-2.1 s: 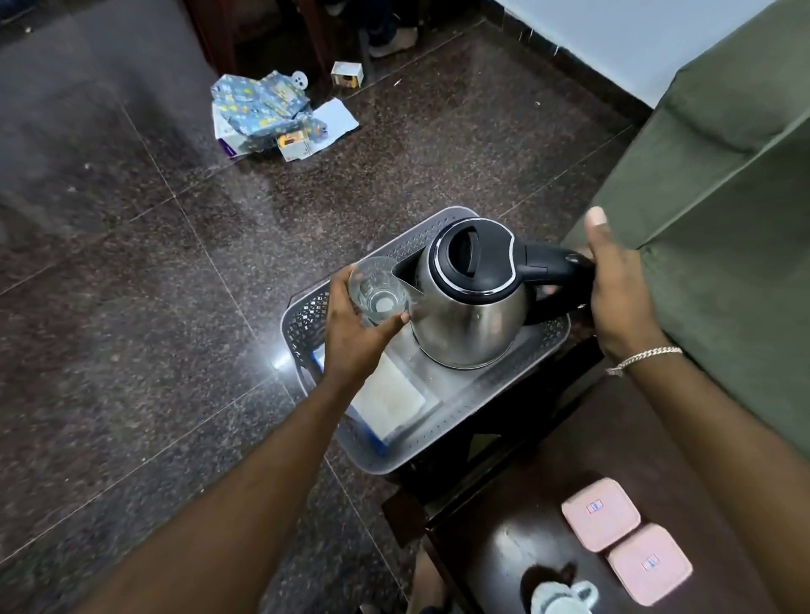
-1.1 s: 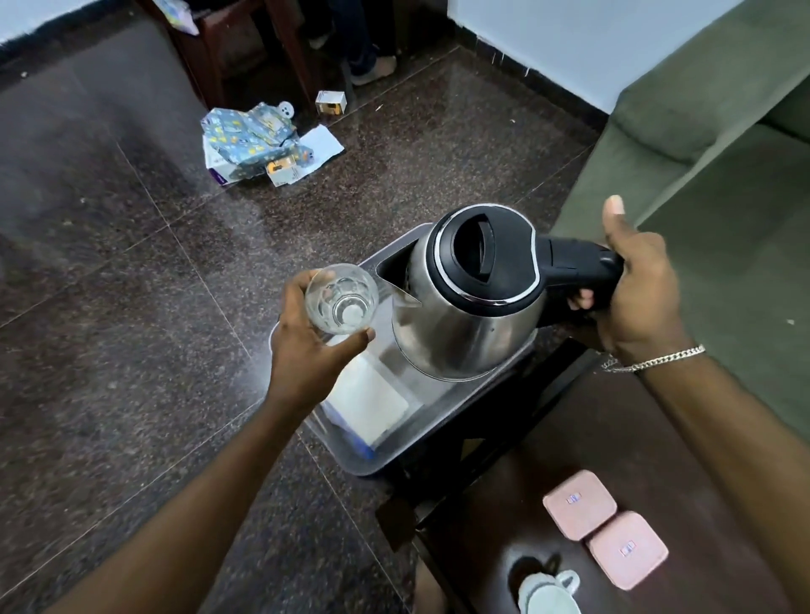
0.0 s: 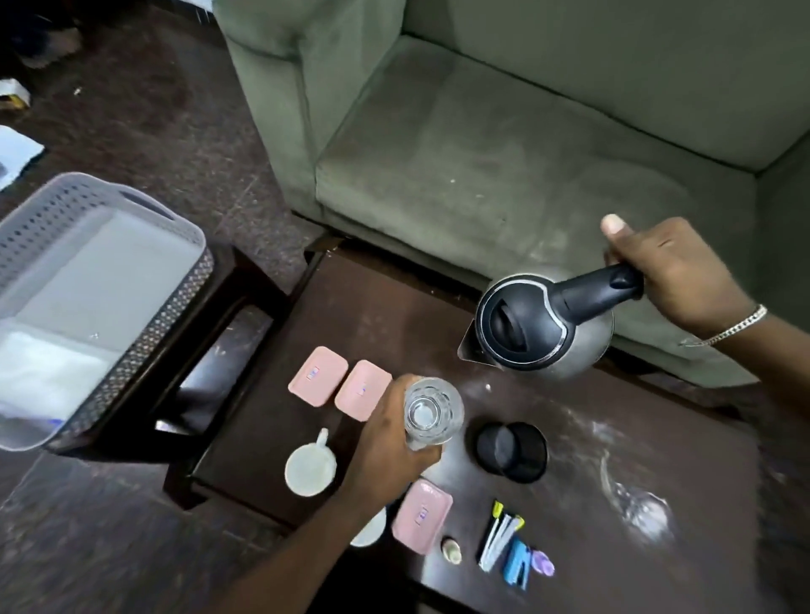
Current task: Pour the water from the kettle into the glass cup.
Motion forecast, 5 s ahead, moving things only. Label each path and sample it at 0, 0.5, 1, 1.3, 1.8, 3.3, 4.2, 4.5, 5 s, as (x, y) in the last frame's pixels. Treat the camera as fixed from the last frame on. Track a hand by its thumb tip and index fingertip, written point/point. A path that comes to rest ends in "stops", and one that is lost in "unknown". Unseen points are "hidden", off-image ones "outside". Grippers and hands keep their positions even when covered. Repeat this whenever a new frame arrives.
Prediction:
steel electric kettle: (542, 324) (536, 371) (530, 372) (530, 373) (537, 370) (535, 376) (531, 358) (485, 327) (129, 193)
clear drinking glass: (432, 410) (443, 417) (451, 410) (449, 410) (450, 408) (449, 409) (458, 409) stops
left hand: (435, 447)/(426, 383) (447, 456)/(433, 396) (456, 445)/(441, 389) (457, 446)/(440, 393) (461, 446)/(440, 393) (462, 446)/(439, 394) (473, 455)/(419, 366) (454, 413)/(391, 315) (144, 289)/(23, 173)
right hand: (600, 214)/(646, 282) (550, 298)/(614, 334) (525, 318)/(581, 360) (520, 322)/(561, 372) (527, 330)/(554, 368) (526, 320)/(576, 367) (560, 272)/(622, 311) (558, 201)/(581, 279) outside/(245, 121)

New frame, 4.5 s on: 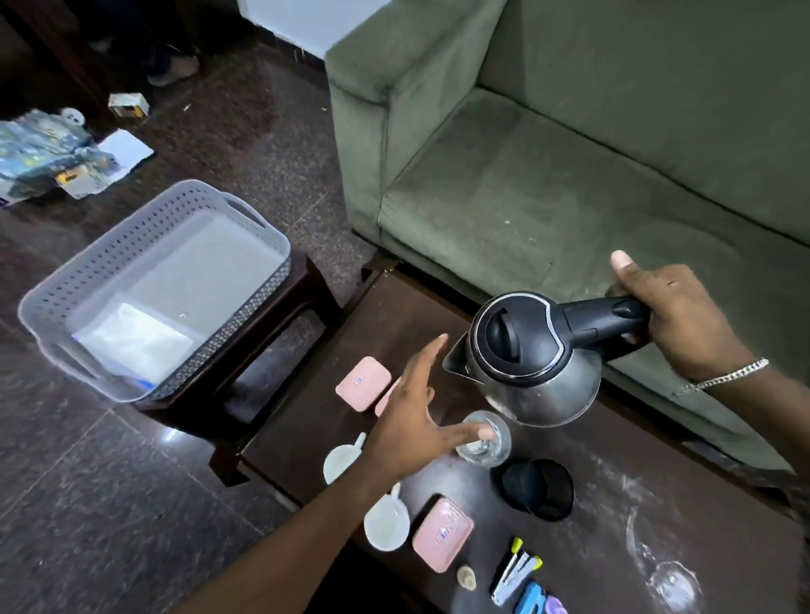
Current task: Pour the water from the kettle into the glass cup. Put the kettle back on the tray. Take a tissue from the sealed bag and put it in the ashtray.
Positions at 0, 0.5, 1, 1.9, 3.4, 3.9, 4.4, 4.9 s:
steel electric kettle: (532, 357) (272, 210) (171, 205) (195, 232) stops
clear zip bag with blue seal: (134, 344) (134, 344) (134, 344) (134, 344) (113, 330) (125, 286) (358, 323) (509, 369)
left hand: (492, 431)/(446, 335) (267, 283)/(200, 186) (168, 253)/(111, 189) (170, 268)/(135, 207) (122, 307)/(85, 311) (83, 237)/(120, 275) (359, 355)/(355, 317) (503, 399)/(503, 360)
right hand: (613, 256)/(626, 327) (358, 69)/(368, 166) (204, 96)/(224, 157) (237, 165)/(256, 217) (100, 366)/(121, 329) (140, 299)/(141, 306) (365, 324)/(357, 338) (526, 382)/(514, 368)

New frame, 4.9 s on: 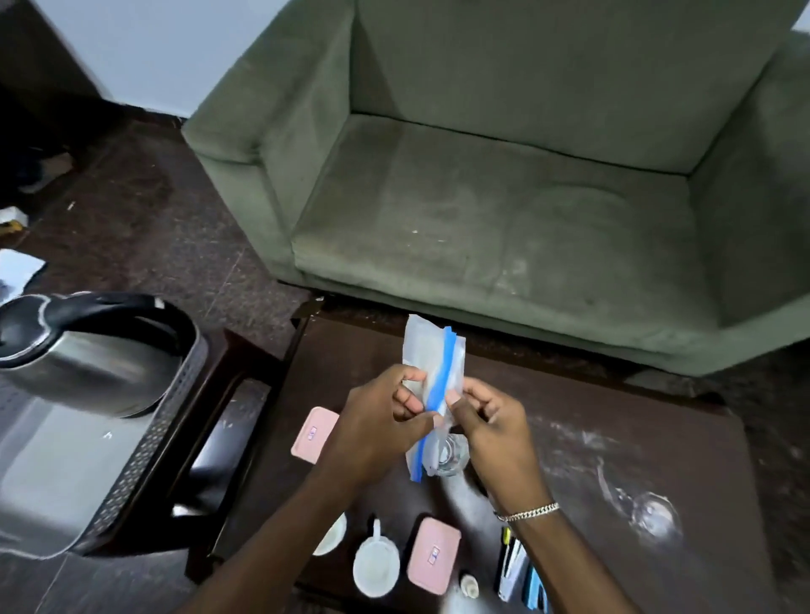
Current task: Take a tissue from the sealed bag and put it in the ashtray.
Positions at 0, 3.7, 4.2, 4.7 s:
clear zip bag with blue seal: (433, 386) (494, 380) (467, 355) (436, 346)
left hand: (435, 417)/(425, 380) (448, 389)/(448, 396) (422, 372)/(421, 373) (393, 350)/(392, 352)
right hand: (450, 395)/(435, 386) (460, 379)/(465, 368) (437, 360)/(460, 362) (459, 364)/(468, 357)

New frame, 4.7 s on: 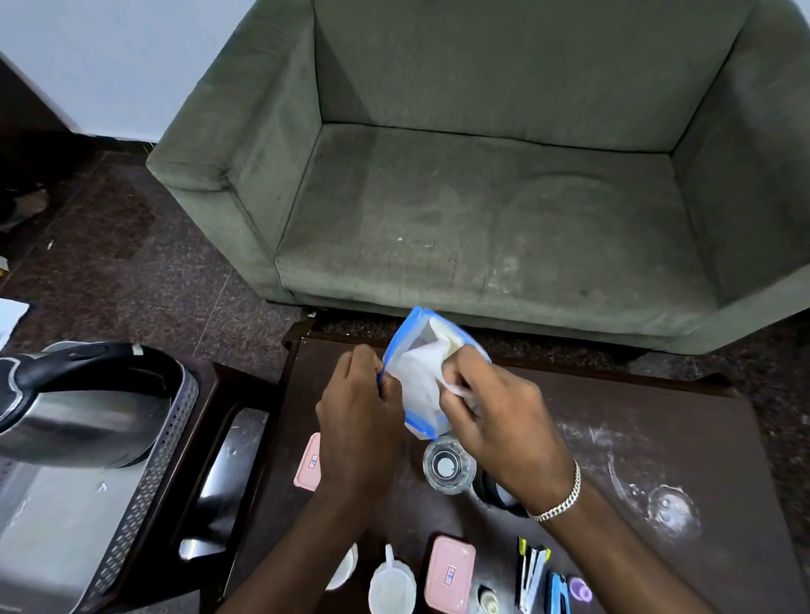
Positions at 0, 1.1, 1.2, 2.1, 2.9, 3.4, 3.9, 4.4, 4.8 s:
clear zip bag with blue seal: (424, 370) (430, 402) (432, 405) (424, 409) (424, 413) (419, 407) (415, 366) (465, 396) (473, 402)
white tissue: (443, 354) (581, 465) (582, 461) (532, 478) (522, 477) (538, 482) stops
left hand: (380, 378)/(379, 382) (384, 400)/(379, 406) (385, 401)/(381, 407) (380, 405)/(377, 412) (381, 408)/(378, 416) (377, 402)/(376, 410) (392, 373)/(384, 403) (422, 409)/(391, 338) (450, 400)/(412, 331)
right hand: (448, 388)/(456, 384) (597, 433)/(593, 437) (600, 439)/(590, 439) (582, 491)/(563, 476) (516, 492)/(552, 440) (511, 484)/(539, 433) (432, 443)/(440, 410) (537, 354)/(540, 331) (521, 397)/(559, 339)

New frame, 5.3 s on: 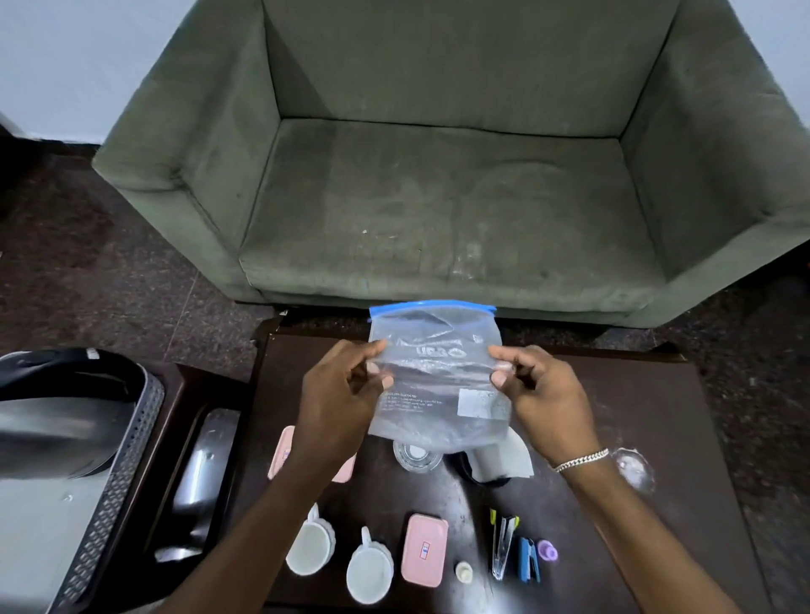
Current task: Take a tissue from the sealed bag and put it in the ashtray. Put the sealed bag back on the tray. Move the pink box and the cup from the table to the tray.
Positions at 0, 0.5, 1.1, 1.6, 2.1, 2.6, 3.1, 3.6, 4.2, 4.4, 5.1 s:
clear zip bag with blue seal: (437, 377) (332, 390) outside outside outside (21, 555) (21, 551) outside stops
small pink lidded box: (281, 452) (281, 452) (281, 452) (281, 452) (281, 452) (281, 452) (281, 452) (281, 452) (295, 458) (303, 458) (70, 520)
small pink lidded box: (344, 468) (344, 468) (344, 468) (344, 468) (344, 468) (344, 468) (344, 468) (344, 468) (334, 451) (335, 452) (163, 486)
left hand: (387, 379)/(389, 344) (272, 356)/(275, 367) outside outside (10, 583)/(29, 539) (27, 596)/(29, 515) (30, 596)/(14, 524) (70, 540)/(56, 506) (279, 499)/(294, 425) (287, 491)/(305, 419) (55, 568)/(74, 463)
right hand: (493, 375)/(485, 351) (409, 353)/(399, 361) (80, 494)/(64, 489) (41, 584)/(43, 570) (15, 584)/(17, 560) (42, 571)/(67, 557) (33, 569)/(49, 563) (119, 518)/(141, 516) (327, 482)/(331, 429) (330, 487)/(333, 421) (135, 537)/(157, 443)

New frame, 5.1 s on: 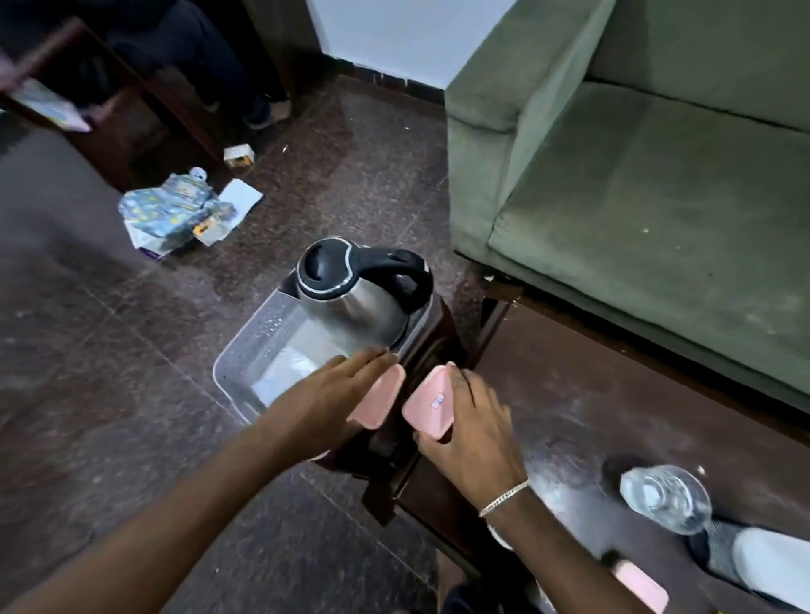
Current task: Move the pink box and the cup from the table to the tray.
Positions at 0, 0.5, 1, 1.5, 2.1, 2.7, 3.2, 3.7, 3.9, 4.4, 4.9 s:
small pink lidded box: (377, 396) (293, 394) stops
small pink lidded box: (432, 403) (320, 407) (322, 409) (320, 407) (328, 409) stops
white cup with handle: (499, 534) (499, 534) (499, 534) (499, 534) (508, 528) (517, 521) (487, 483) (285, 351) (284, 335) (297, 334) (306, 339)
white cup with handle: (563, 563) (563, 563) (563, 563) (563, 563) (563, 563) (557, 579) (530, 527) (375, 375) (361, 362) (354, 372) (354, 375)
left hand: (356, 427)/(392, 353) (274, 423)/(312, 358) (273, 418)/(316, 363) (274, 417)/(314, 344) (443, 490)/(463, 409) (516, 554)/(529, 503) (491, 512)/(498, 458) (298, 377)/(293, 325) (294, 358)/(286, 311) (303, 355)/(298, 313) (312, 360)/(307, 315)
right hand: (418, 438)/(450, 367) (308, 434)/(336, 376) (320, 418)/(338, 372) (302, 432)/(339, 362) (479, 489)/(513, 436) outside/(556, 554) (535, 579)/(535, 513) (356, 394)/(389, 351) (341, 381)/(375, 350) (335, 385)/(368, 363) (332, 388)/(369, 368)

